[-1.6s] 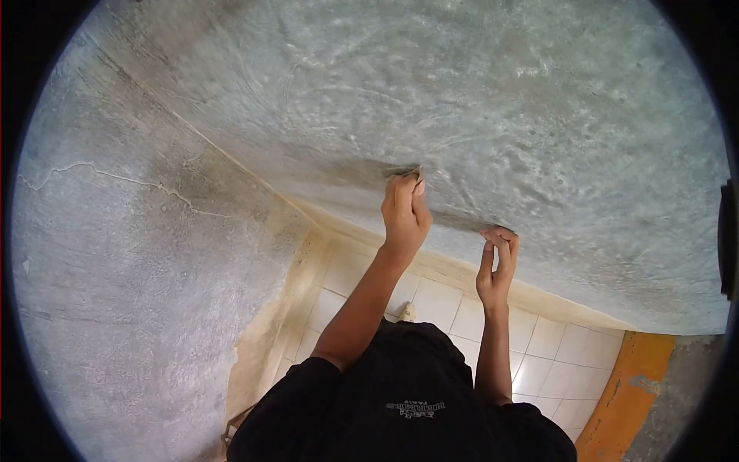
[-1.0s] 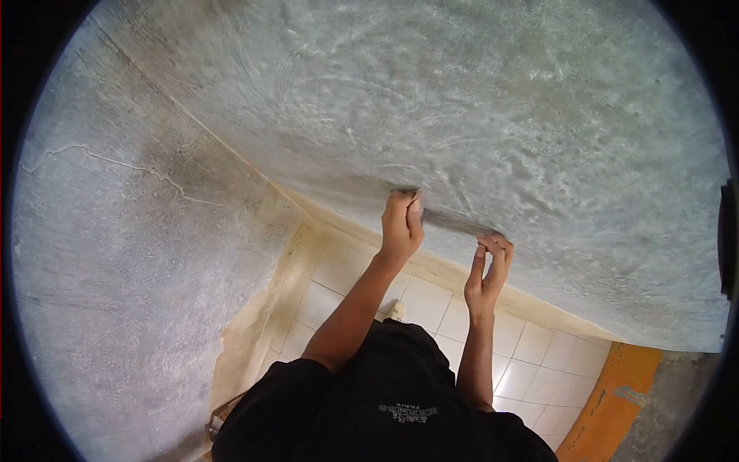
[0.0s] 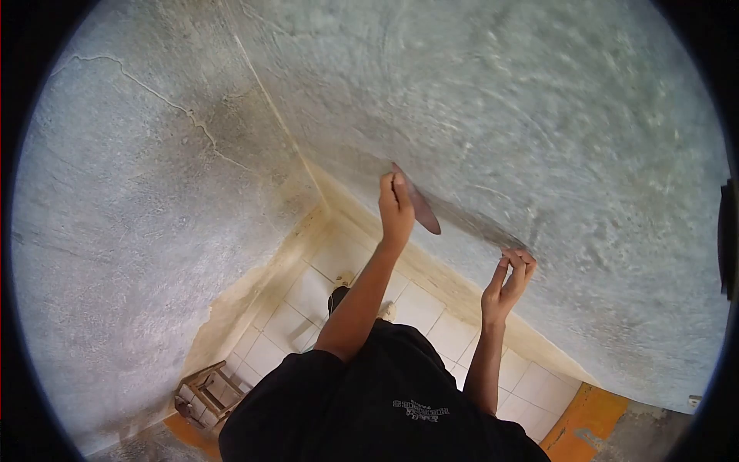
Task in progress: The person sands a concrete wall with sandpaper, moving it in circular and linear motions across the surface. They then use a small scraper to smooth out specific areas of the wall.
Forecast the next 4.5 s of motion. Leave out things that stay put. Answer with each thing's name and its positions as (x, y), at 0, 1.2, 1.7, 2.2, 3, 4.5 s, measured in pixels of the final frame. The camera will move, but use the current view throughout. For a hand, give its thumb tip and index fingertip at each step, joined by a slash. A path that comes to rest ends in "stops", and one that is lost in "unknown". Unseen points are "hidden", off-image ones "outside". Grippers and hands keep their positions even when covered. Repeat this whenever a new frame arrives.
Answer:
sandpaper sheet: (418, 201) (284, 120) (285, 110) (279, 104) stops
left hand: (402, 178)/(402, 177) (294, 109)/(278, 114) (295, 110)/(296, 106) (307, 110)/(294, 92) (309, 121)/(304, 102) (305, 101)/(297, 94)
right hand: (506, 261)/(503, 252) (463, 168)/(477, 181) (458, 164)/(473, 175) (462, 166)/(473, 173) (463, 167)/(476, 175) (458, 164)/(473, 164)

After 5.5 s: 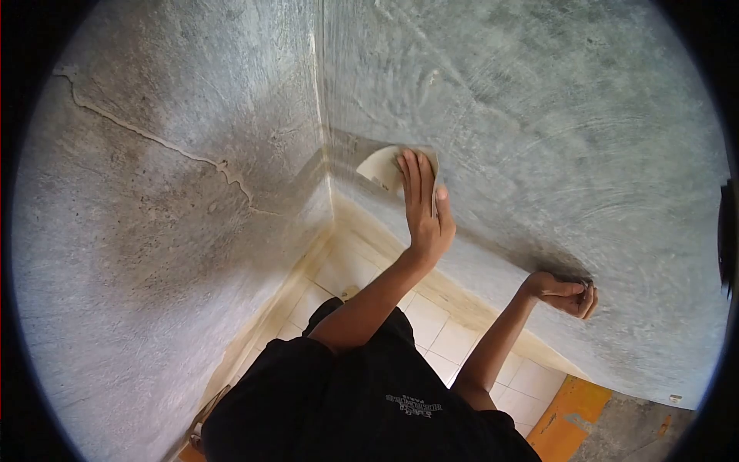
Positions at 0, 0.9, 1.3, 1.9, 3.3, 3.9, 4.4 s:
sandpaper sheet: (400, 169) (420, 124) (417, 117) (425, 79) (457, 54) (478, 51) (469, 73)
left hand: (445, 188)/(417, 155) (474, 169)/(443, 114) (472, 159)/(440, 104) (488, 124)/(456, 64) (526, 105)/(494, 38) (540, 110)/(523, 40) (532, 132)/(511, 60)

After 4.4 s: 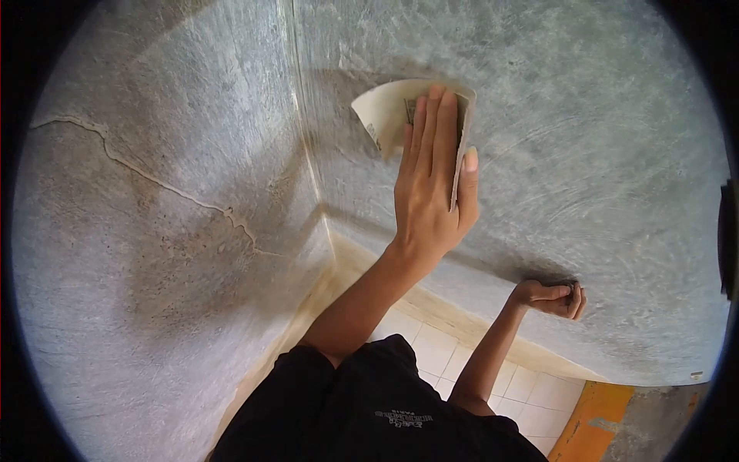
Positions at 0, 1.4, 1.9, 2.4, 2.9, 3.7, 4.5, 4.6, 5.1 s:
sandpaper sheet: (413, 118) (414, 120) (404, 100) (410, 118) (420, 145) (358, 78) (319, 97) (315, 77) (307, 41)
left hand: (473, 157)/(447, 99) (471, 155)/(444, 98) (472, 130)/(433, 71) (475, 160)/(443, 101) (469, 187)/(446, 134) (445, 106)/(399, 53) (387, 105)/(348, 68) (382, 79)/(342, 44) (372, 62)/(348, 18)

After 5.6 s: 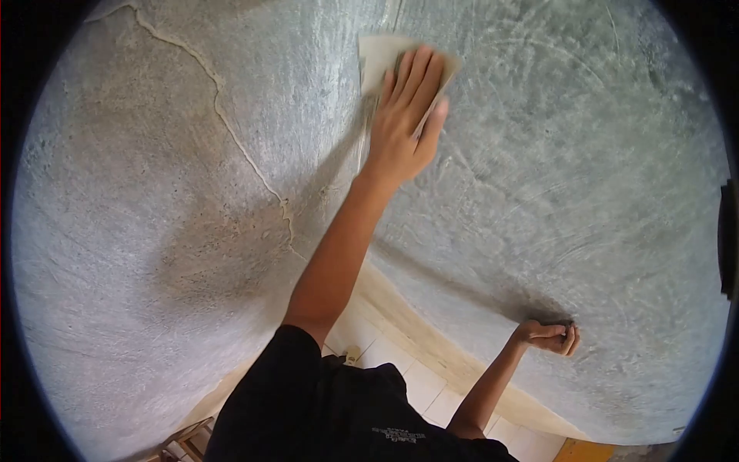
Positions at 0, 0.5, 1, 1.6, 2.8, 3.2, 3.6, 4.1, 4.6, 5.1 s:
sandpaper sheet: (404, 69) (379, 211) (417, 98) (402, 160) (523, 241) (584, 295) (560, 305) (491, 318) (508, 322) (552, 348)
left hand: (442, 100)/(437, 59) (403, 236)/(397, 208) (458, 136)/(447, 90) (435, 194)/(429, 155) (544, 266)/(524, 221) (577, 312)/(578, 275) (573, 316)/(555, 285) (501, 324)/(486, 304) (517, 338)/(500, 315) (554, 366)/(554, 341)
right hand: (564, 329)/(574, 329) (564, 329)/(573, 330) (563, 328)/(572, 329) (563, 329)/(572, 329) (589, 382)/(598, 381) (591, 387)/(598, 384) (585, 396)/(593, 394) (563, 401)/(573, 397) (564, 399)/(572, 395) (570, 398)/(578, 395)

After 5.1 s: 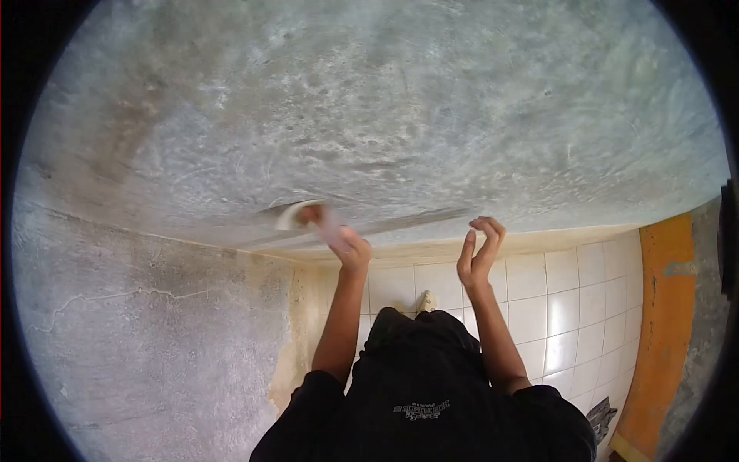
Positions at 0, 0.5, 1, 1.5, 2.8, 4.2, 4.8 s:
sandpaper sheet: (312, 218) (367, 226) (416, 224) (415, 231) (419, 221) stops
left hand: (349, 227)/(320, 204) (395, 231)/(373, 217) (438, 222)/(420, 212) (440, 223)/(429, 214) (445, 217)/(443, 210) stops
right hand: (471, 233)/(476, 222) (545, 231)/(551, 219) (575, 207)/(618, 189) (571, 199)/(611, 179) unknown

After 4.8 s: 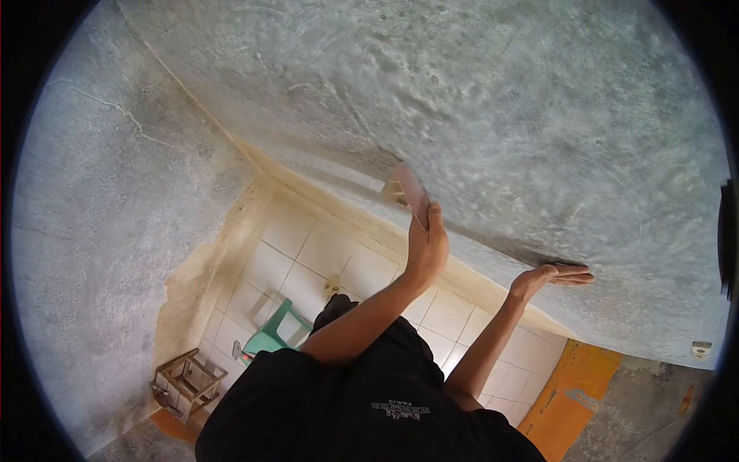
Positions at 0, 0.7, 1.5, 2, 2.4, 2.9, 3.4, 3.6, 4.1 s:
sandpaper sheet: (408, 191) (397, 181) (462, 183) (464, 183) (428, 163) (471, 133) (523, 100) (656, 155) (692, 215)
left hand: (434, 202)/(434, 200) (434, 190)/(428, 178) (485, 217)/(470, 175) (482, 204)/(463, 182) (466, 187)/(454, 157) (505, 177)/(504, 149) (554, 168)/(553, 125) (635, 209)/(663, 167) (670, 231)/(695, 226)

